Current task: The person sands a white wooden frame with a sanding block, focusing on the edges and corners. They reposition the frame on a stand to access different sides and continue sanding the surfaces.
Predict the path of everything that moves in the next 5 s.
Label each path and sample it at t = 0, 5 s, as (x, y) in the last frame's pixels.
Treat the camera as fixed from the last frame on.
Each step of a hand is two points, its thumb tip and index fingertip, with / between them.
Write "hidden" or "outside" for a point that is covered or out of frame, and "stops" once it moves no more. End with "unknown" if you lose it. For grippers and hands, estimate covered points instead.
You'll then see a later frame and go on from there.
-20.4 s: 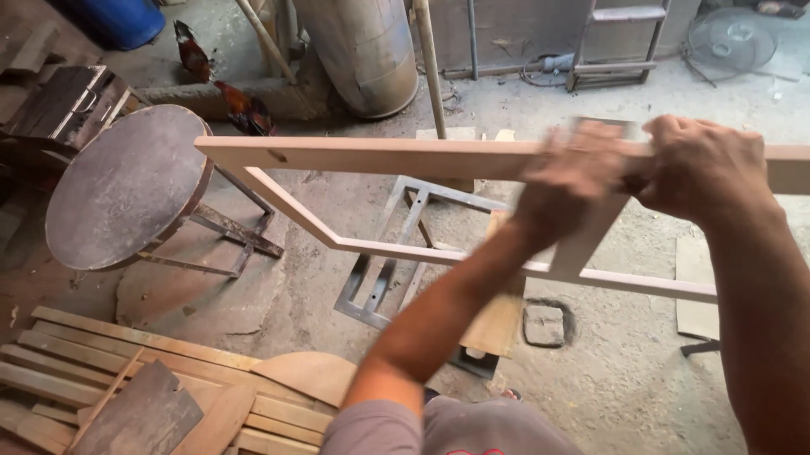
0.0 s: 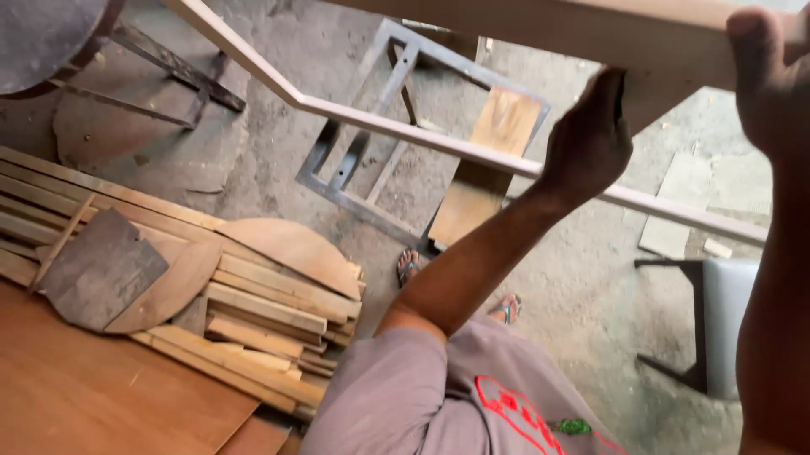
small grey sanding block: (620, 99) (606, 108)
left hand: (606, 129)/(616, 84) (584, 131)/(604, 76)

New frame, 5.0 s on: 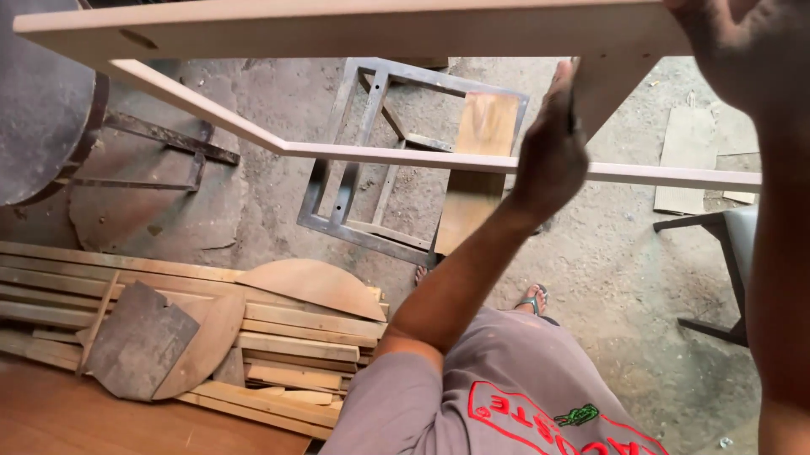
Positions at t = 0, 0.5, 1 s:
small grey sanding block: (572, 99) (562, 118) (549, 140)
left hand: (555, 125)/(562, 67) (562, 126)/(557, 89) (550, 151)/(545, 115)

